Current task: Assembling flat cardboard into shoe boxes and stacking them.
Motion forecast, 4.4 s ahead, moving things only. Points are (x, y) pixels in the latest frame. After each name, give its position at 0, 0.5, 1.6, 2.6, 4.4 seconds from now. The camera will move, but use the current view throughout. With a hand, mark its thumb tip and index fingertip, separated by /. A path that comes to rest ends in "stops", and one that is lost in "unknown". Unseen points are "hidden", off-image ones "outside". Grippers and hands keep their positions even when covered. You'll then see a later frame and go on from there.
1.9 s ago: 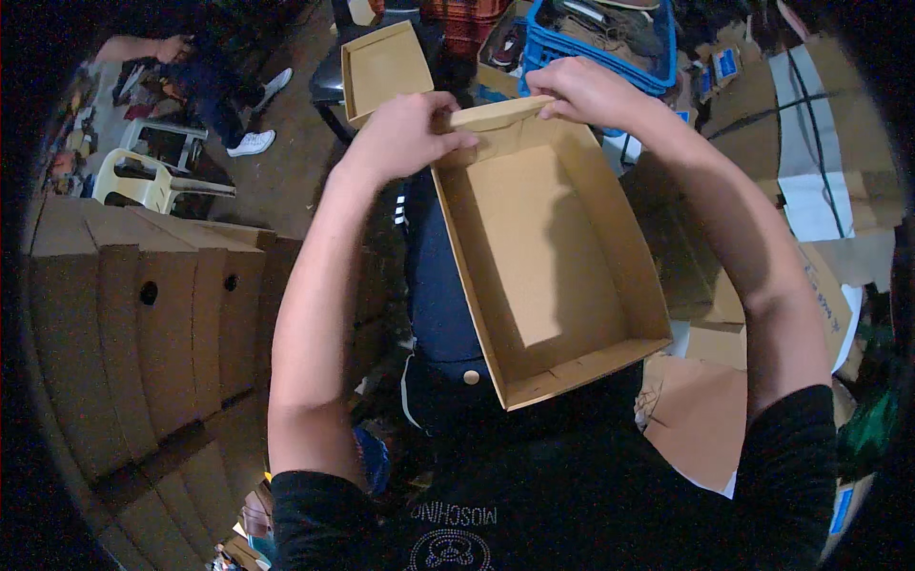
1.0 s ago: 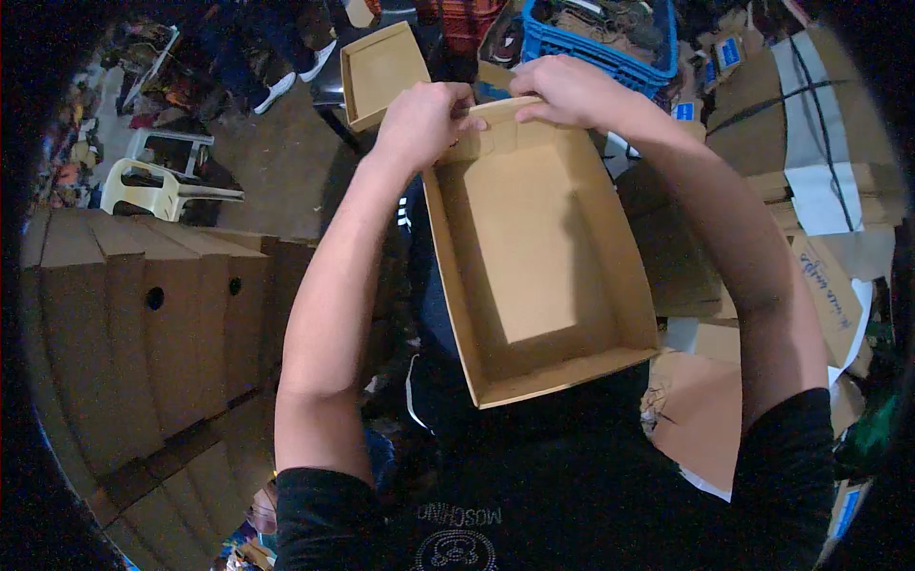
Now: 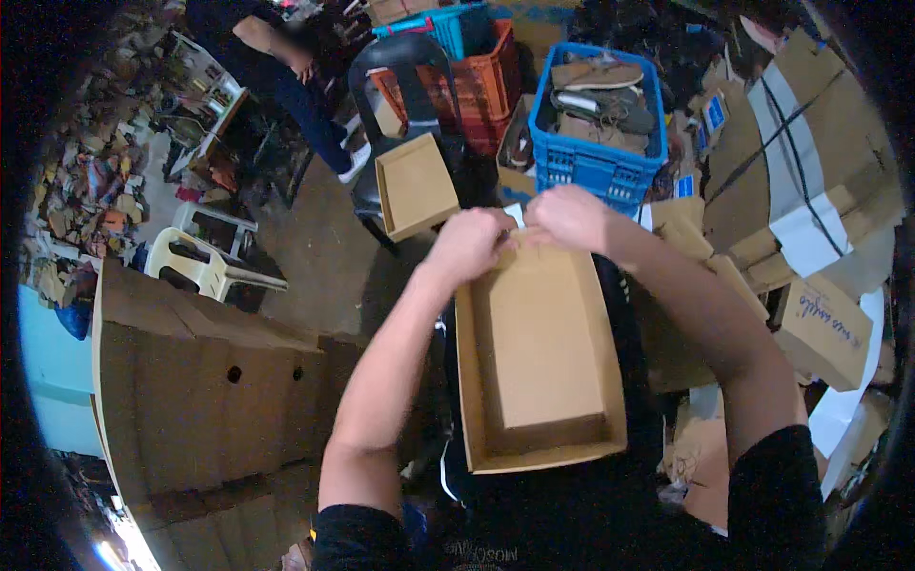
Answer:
brown cardboard shoe box base: (539, 350) (545, 368) (575, 334) (588, 355) (595, 346)
left hand: (505, 243)/(502, 233) (529, 269)/(522, 260) (518, 250)/(510, 258) (531, 270)/(527, 269) (523, 296)/(515, 299)
right hand: (533, 242)/(546, 226) (551, 267)/(560, 263) (566, 242)/(550, 258) (577, 256)/(558, 260) (582, 236)/(570, 246)

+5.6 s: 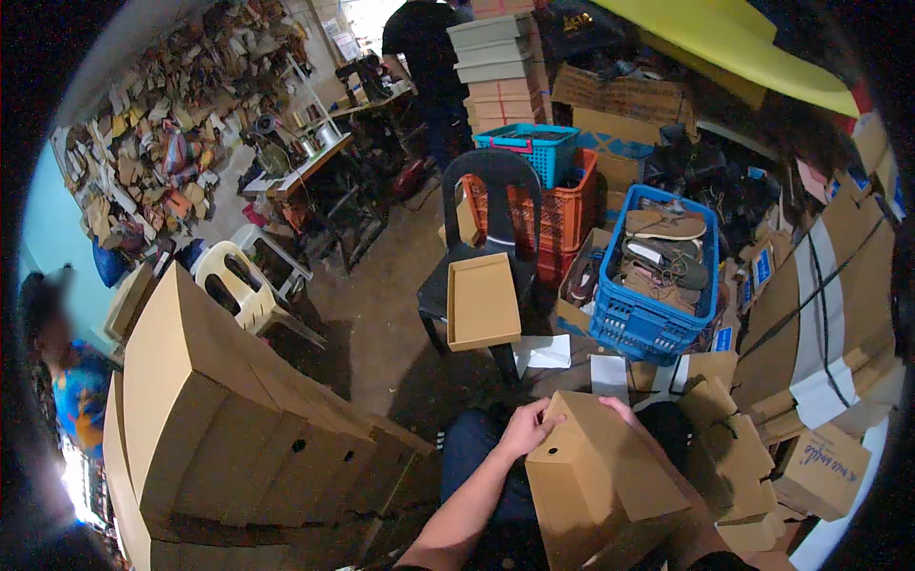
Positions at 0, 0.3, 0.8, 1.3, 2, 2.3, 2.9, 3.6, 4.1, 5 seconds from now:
brown cardboard shoe box base: (600, 482) (599, 485) (599, 486) (601, 486) (606, 483) (590, 463) (602, 375) (594, 405) (582, 418) (590, 423)
left hand: (562, 414)/(557, 408) (555, 405)/(551, 404) (552, 402)/(553, 400) (555, 404)/(554, 403) (559, 415)/(555, 411) (546, 389)/(532, 386) (514, 399)/(502, 371) (581, 496)/(569, 487) (586, 500)/(563, 487) (477, 333)/(482, 340)
right hand: (600, 394)/(584, 402) (596, 396)/(582, 404) (569, 358)/(556, 367) (586, 367)/(571, 377) (608, 387)/(593, 394) (670, 390)/(643, 382) (646, 418)/(660, 377) (645, 413)/(646, 398) (632, 433)/(629, 414) (627, 442)/(638, 420)

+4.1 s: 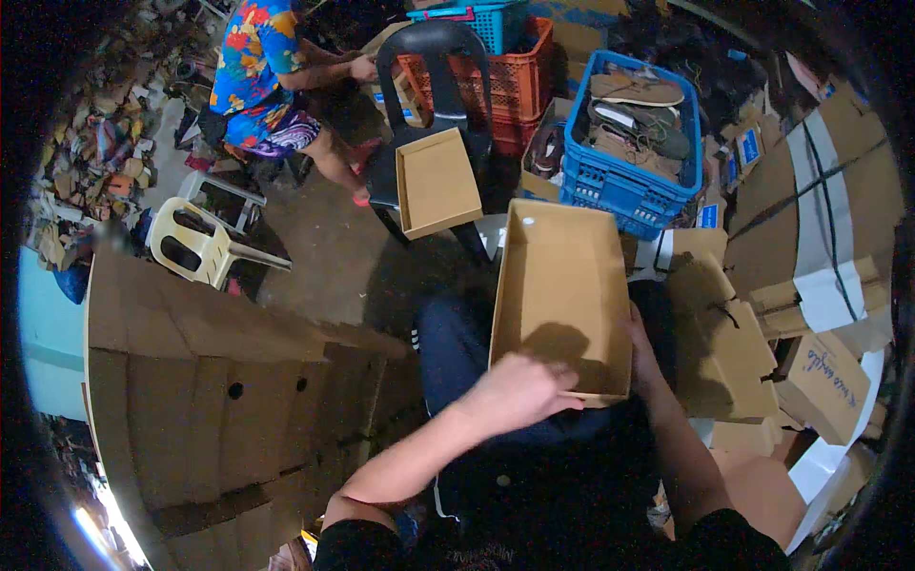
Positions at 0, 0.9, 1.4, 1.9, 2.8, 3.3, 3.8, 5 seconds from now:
brown cardboard shoe box base: (560, 300) (572, 305) (569, 300) (557, 365) (606, 307) hidden hidden hidden
brown cardboard shoe box lid: (437, 181) (437, 187) (431, 181) (554, 273) (507, 326) (523, 329) (538, 328) (559, 387)
left hand: (575, 398)/(548, 384) (438, 218)/(445, 226) (429, 222)/(426, 226) (492, 358)/(486, 334) (508, 453)/(495, 390) (472, 319)/(461, 293) (475, 276)/(469, 259) (481, 269)/(487, 271)
right hand: (618, 316)/(613, 294) (614, 326)/(623, 301) (621, 310)/(618, 288) (615, 300)/(611, 280) (611, 318)/(611, 289) (617, 321)/(587, 296) (568, 207)/(564, 200) (612, 263)/(602, 254)

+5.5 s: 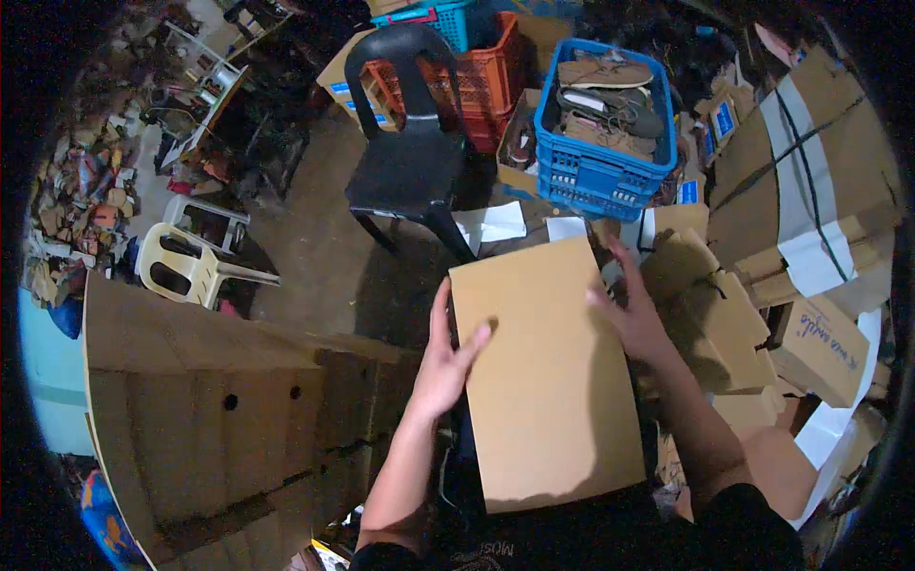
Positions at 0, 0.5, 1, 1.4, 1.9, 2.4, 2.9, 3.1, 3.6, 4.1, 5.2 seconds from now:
brown cardboard shoe box base: hidden hidden (501, 343) (467, 345) (389, 348) (235, 344) hidden hidden (154, 559) (148, 554) (138, 551)
brown cardboard shoe box lid: (546, 374) (539, 357) (561, 335) (547, 312) (520, 271) (255, 259) hidden hidden (93, 501) hidden hidden
left hand: (488, 326)/(456, 289) (521, 404)/(476, 351) (519, 384)/(495, 333) (506, 379)/(477, 323) (475, 398)/(418, 315) outside/(138, 537) unknown
right hand: (593, 296)/(609, 244) (591, 421)/(607, 339) (634, 364)/(628, 338) (642, 369)/(640, 332) (631, 365)/(618, 330) (711, 346)/(661, 323) unknown

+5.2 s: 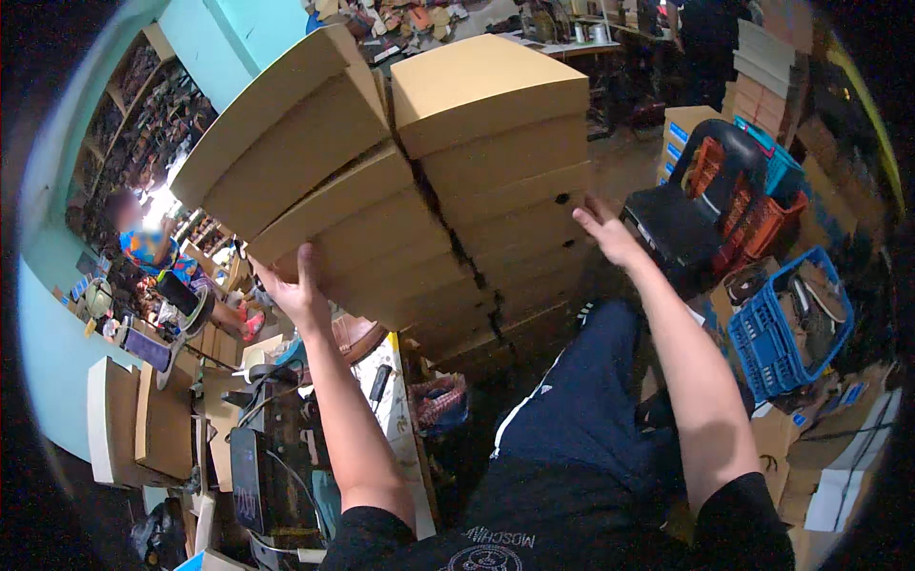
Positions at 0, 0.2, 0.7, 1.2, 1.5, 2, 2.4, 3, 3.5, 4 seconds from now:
left hand: (305, 239)/(253, 228) (324, 266)/(269, 264) (378, 277)/(314, 277) (385, 278)/(318, 280) (383, 273)/(318, 279) (397, 319)/(344, 314) (573, 319)/(572, 303) (666, 410)/(677, 400) (666, 408)/(663, 394) (660, 407)/(665, 397)
right hand: (579, 208)/(589, 185) (576, 214)/(578, 194) (564, 227)/(569, 213) (572, 216)/(579, 193) (569, 222)/(573, 208) (684, 303)/(673, 291) (649, 394)/(655, 383) (685, 478)/(694, 471) (730, 512)/(772, 510) (724, 528)/(750, 518)

